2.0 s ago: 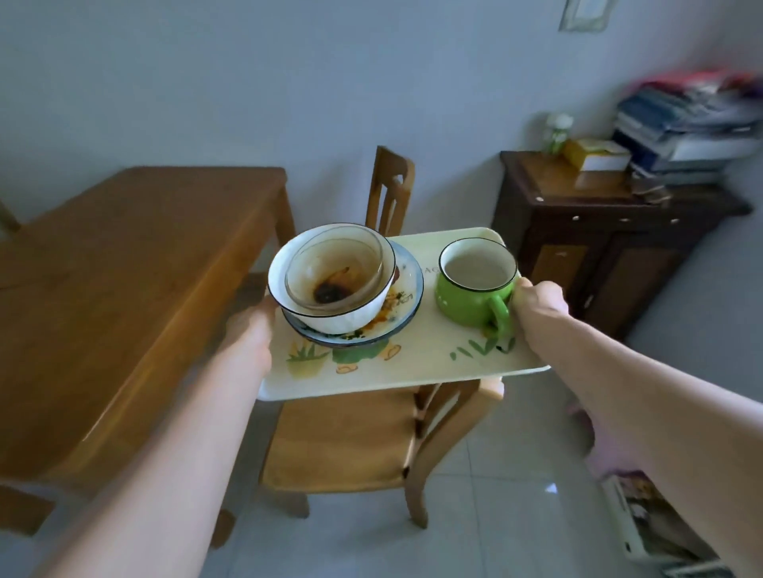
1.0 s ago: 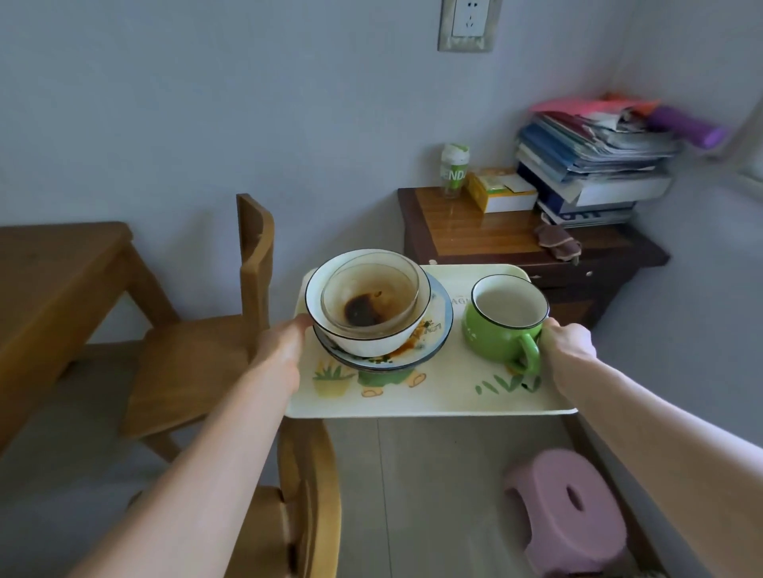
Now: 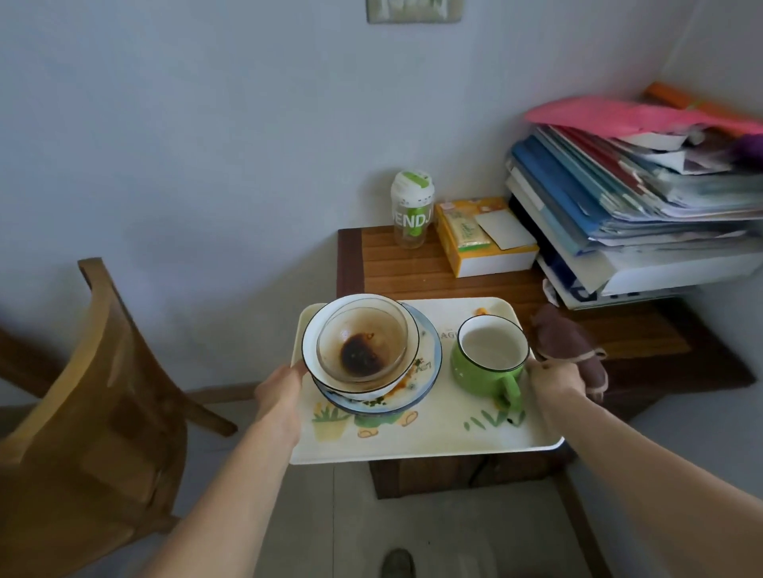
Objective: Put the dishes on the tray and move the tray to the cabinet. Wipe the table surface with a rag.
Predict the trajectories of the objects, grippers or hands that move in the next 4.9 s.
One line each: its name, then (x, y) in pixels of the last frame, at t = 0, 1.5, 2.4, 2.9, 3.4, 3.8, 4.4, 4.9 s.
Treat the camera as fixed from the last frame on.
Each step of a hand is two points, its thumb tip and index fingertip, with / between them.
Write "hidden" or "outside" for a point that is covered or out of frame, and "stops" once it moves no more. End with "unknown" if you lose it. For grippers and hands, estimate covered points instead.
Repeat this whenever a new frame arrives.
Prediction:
cream patterned tray with dishes: (421, 381) (424, 341) (420, 494) (420, 494) hidden hidden hidden hidden
purple rag with white trim: (569, 346) (557, 336) outside hidden hidden hidden hidden hidden
left hand: (314, 355)/(306, 369) (326, 374)/(306, 357) outside unknown
right hand: (528, 359)/(529, 376) (571, 369)/(579, 349) (294, 574)/outside unknown

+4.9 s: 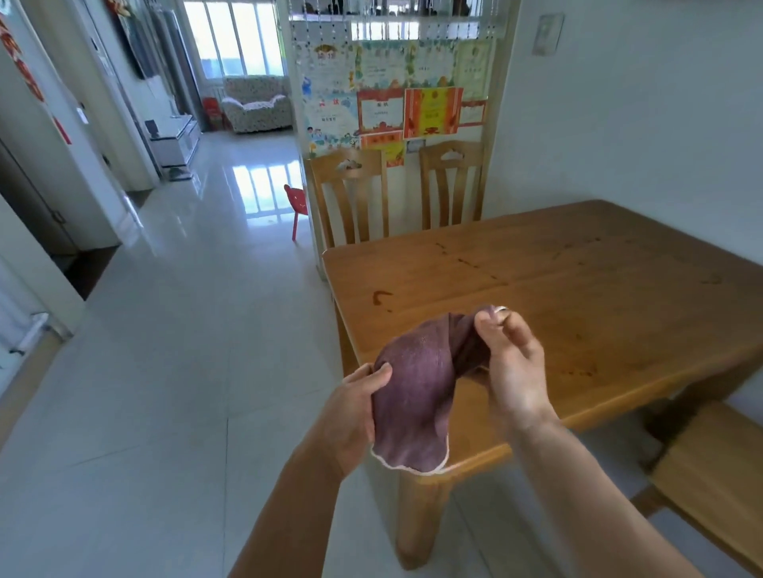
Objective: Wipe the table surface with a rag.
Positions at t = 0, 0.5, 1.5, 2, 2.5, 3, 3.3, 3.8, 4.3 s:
purple rag with white trim: (420, 384) (412, 304) (554, 247) (548, 229) (532, 254) (579, 236) (649, 225) (701, 261) (745, 311)
left hand: (392, 370)/(404, 366) (380, 263)/(409, 263) (516, 256)/(512, 243) (509, 219)/(510, 230) (554, 219)/(551, 227) (585, 198)/(582, 205) (686, 217)/(668, 234) (680, 248)/(679, 258) (674, 280)/(667, 280)
right hand: (477, 317)/(483, 332) (449, 291)/(479, 251) (593, 224)/(569, 211) (594, 201)/(594, 210) (539, 250)/(531, 241) (596, 253)/(589, 253) (655, 214)/(627, 225) (710, 236)/(704, 232) (725, 291)/(748, 300)

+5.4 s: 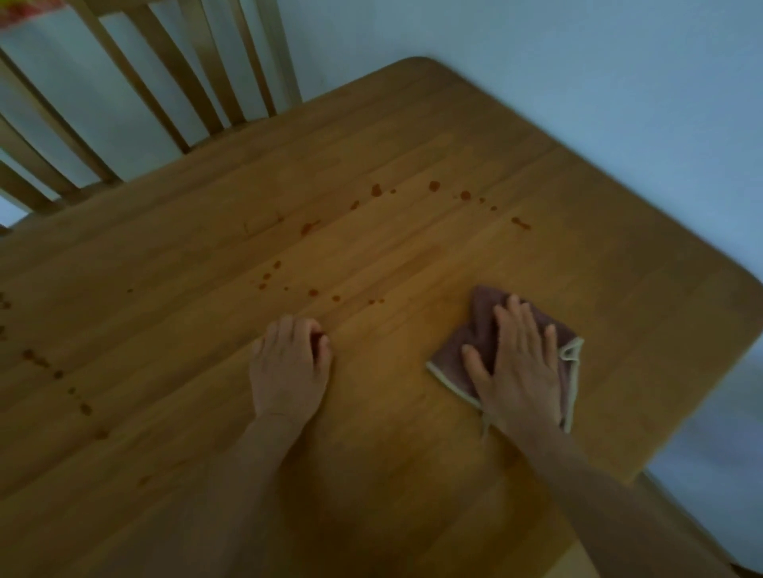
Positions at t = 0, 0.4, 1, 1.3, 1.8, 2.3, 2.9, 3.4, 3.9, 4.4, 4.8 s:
purple rag with white trim: (507, 360) (467, 276) (487, 314) (527, 239) (359, 257) (437, 248) (315, 305) (336, 358) (394, 302) (383, 187) (451, 212)
left hand: (321, 339)/(316, 339) (307, 331)/(301, 335) (295, 331)/(295, 333) (296, 330)/(296, 333) (295, 333)/(296, 332) (218, 327)/(222, 325) (219, 326)/(222, 325) (259, 328)/(267, 323) (326, 263)/(333, 265) (339, 214)/(332, 204) (345, 213)/(340, 208)
right hand: (470, 348)/(499, 314) (432, 258)/(465, 232) (456, 296)/(474, 266) (508, 211)/(533, 198) (332, 246)/(329, 225) (409, 241)/(420, 212) (271, 316)/(276, 272) (343, 318)/(329, 320) (366, 299)/(367, 269) (356, 180)/(349, 165) (420, 210)/(436, 185)

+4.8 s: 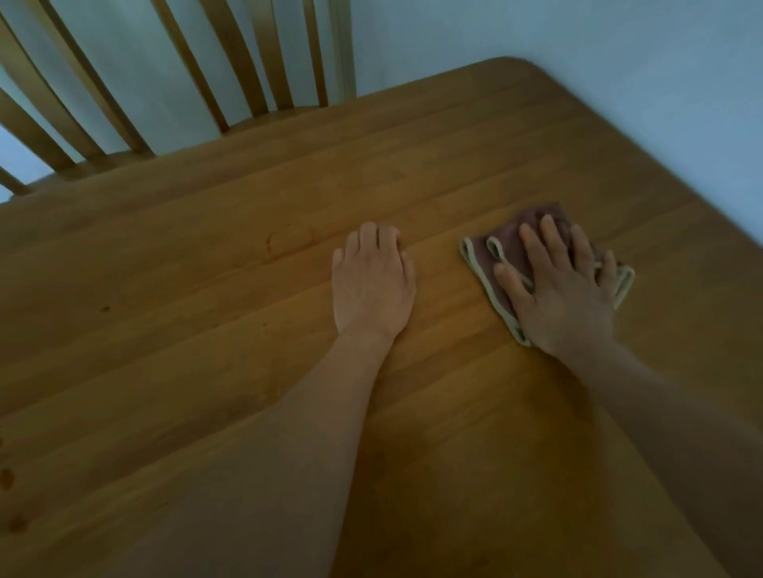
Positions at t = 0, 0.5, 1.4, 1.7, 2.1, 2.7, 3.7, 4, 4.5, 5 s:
purple rag with white trim: (542, 272) (422, 170) (582, 456) (561, 460) (617, 356) outside (288, 239) (275, 410) (280, 403) (232, 276)
left hand: (399, 249)/(392, 240) (403, 248)/(396, 241) (426, 357)/(414, 322) (430, 395)/(417, 358) (429, 393)/(420, 354) (414, 442)/(413, 413) (182, 397)/(184, 382) (162, 400)/(177, 391) (164, 401)/(176, 390) (170, 406)/(178, 392)
right hand: (502, 263)/(525, 229) (381, 170)/(402, 140) (521, 446)/(565, 388) (499, 450)/(537, 395) (574, 346)/(600, 301) outside/(576, 558) (246, 238)/(247, 213) (223, 437)/(226, 378) (230, 430)/(242, 375) (184, 289)/(197, 250)

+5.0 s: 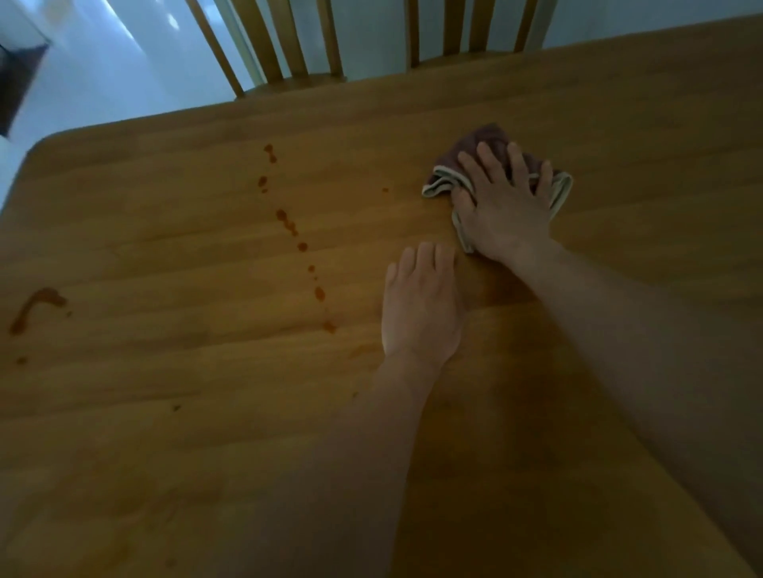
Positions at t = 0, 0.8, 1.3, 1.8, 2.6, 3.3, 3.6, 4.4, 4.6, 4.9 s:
purple rag with white trim: (496, 186) (504, 245) (333, 202) (379, 320) (429, 366) (392, 530) outside (170, 558) outside outside
left hand: (445, 277)/(445, 270) (242, 287)/(240, 291) (244, 284)/(243, 289) (236, 292)/(241, 294) (266, 321)/(267, 319) (290, 352)/(292, 330) (214, 451)/(250, 413) (144, 481)/(191, 451) (117, 505)/(119, 502) outside/(171, 554)
right hand: (459, 187)/(465, 157) (464, 233)/(488, 204) (295, 203)/(296, 176) (355, 338)/(342, 294) (392, 359)/(411, 312) (360, 521)/(375, 450) outside (131, 524)/(180, 468) outside/(79, 523) outside/(158, 557)

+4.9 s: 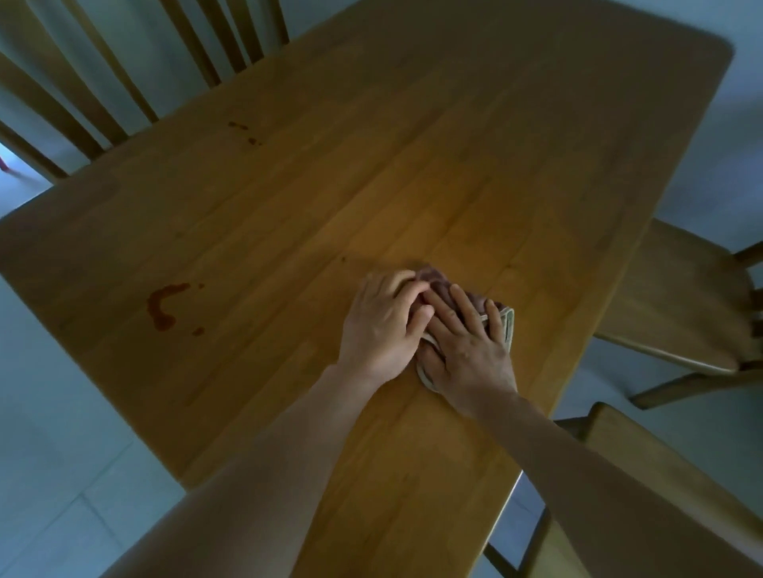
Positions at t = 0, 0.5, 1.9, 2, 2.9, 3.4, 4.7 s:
purple rag with white trim: (459, 324) (546, 263) (340, 353) (317, 310) (269, 367) (114, 238) (287, 124)
left hand: (431, 303)/(424, 285) (546, 257)/(527, 241) (143, 360)/(95, 359) (141, 361)/(93, 359) (85, 358)/(82, 350) (29, 273)/(16, 260) (104, 180)/(114, 169)
right hand: (419, 342)/(418, 296) (512, 273)/(511, 239) (311, 353)/(333, 316) (287, 309)/(311, 275) (216, 388)/(277, 335) (68, 250)/(97, 209) (264, 119)/(281, 102)

